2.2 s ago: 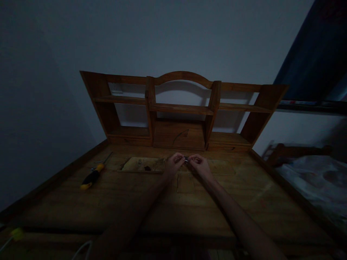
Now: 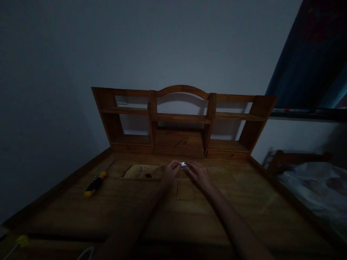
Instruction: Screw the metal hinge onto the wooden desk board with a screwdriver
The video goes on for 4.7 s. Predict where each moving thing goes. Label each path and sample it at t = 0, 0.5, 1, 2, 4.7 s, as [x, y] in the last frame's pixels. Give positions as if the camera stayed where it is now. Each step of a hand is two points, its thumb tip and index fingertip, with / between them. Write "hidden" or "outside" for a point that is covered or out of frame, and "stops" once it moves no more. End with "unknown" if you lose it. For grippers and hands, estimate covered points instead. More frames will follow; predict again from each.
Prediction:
small metal hinge: [184, 166] [185, 170] [184, 181] [182, 179] hidden
left hand: [181, 165]/[180, 166] [183, 167]/[182, 169] [184, 174]/[183, 175] [185, 176]/[184, 173] unknown
right hand: [188, 170]/[185, 164] [187, 168]/[185, 165] [186, 179]/[185, 178] unknown

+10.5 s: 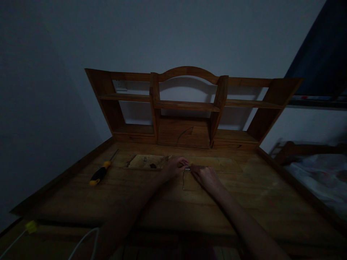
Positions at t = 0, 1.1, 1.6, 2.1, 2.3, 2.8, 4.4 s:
small metal hinge: [188, 169] [187, 169] [188, 169] [187, 169] [187, 169] [187, 169] [194, 175]
yellow and black screwdriver: [102, 172] [102, 172] [102, 172] [102, 172] [102, 172] hidden [191, 140]
left hand: [187, 166]/[188, 164] [187, 166]/[189, 164] [189, 168]/[190, 162] [186, 167]/[191, 162] [184, 167]/[190, 162] [187, 163]/[189, 161] [175, 135]/[194, 156]
right hand: [193, 171]/[192, 171] [193, 171]/[192, 172] [192, 171]/[192, 172] [193, 171]/[192, 171] [193, 171]/[192, 172] [193, 169]/[189, 162] [194, 135]/[185, 126]

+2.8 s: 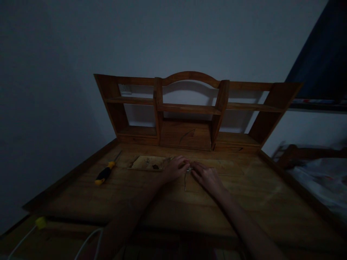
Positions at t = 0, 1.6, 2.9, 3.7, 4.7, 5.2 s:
small metal hinge: [189, 170] [195, 176] [193, 170] stops
left hand: [189, 165]/[190, 163] [178, 137]/[195, 157] [191, 169]/[188, 167] stops
right hand: [194, 171]/[191, 164] [196, 137]/[187, 129] [190, 143]/[194, 140] [187, 142]/[189, 130] [193, 136]/[190, 131] [193, 136]/[189, 126]

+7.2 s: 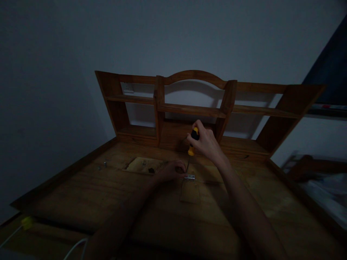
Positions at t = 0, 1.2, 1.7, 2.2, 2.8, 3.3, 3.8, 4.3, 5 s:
left hand: [188, 176]/[185, 174] [189, 180]/[186, 175] [189, 180]/[186, 174] [184, 163]/[184, 168] [174, 164]/[178, 166] [174, 165]/[178, 168] stops
right hand: [189, 135]/[191, 129] [188, 140]/[189, 134] [187, 141]/[188, 134] [189, 141]/[189, 135] [187, 142]/[189, 136] [188, 141]/[191, 137] stops

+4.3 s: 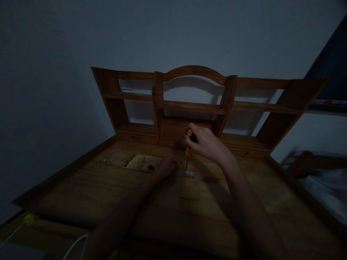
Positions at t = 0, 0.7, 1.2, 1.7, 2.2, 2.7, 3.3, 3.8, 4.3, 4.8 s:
left hand: [174, 164]/[178, 167] [174, 164]/[178, 167] [175, 164]/[179, 168] [181, 164]/[182, 165] [185, 170]/[186, 165] [187, 178]/[187, 168] stops
right hand: [187, 137]/[187, 134] [188, 138]/[188, 134] [185, 138]/[185, 131] [183, 139]/[185, 130] [187, 140]/[186, 130] [188, 139]/[184, 127] [189, 138]/[185, 129] [185, 138]/[185, 130] [185, 138]/[185, 129] [188, 141]/[182, 130]

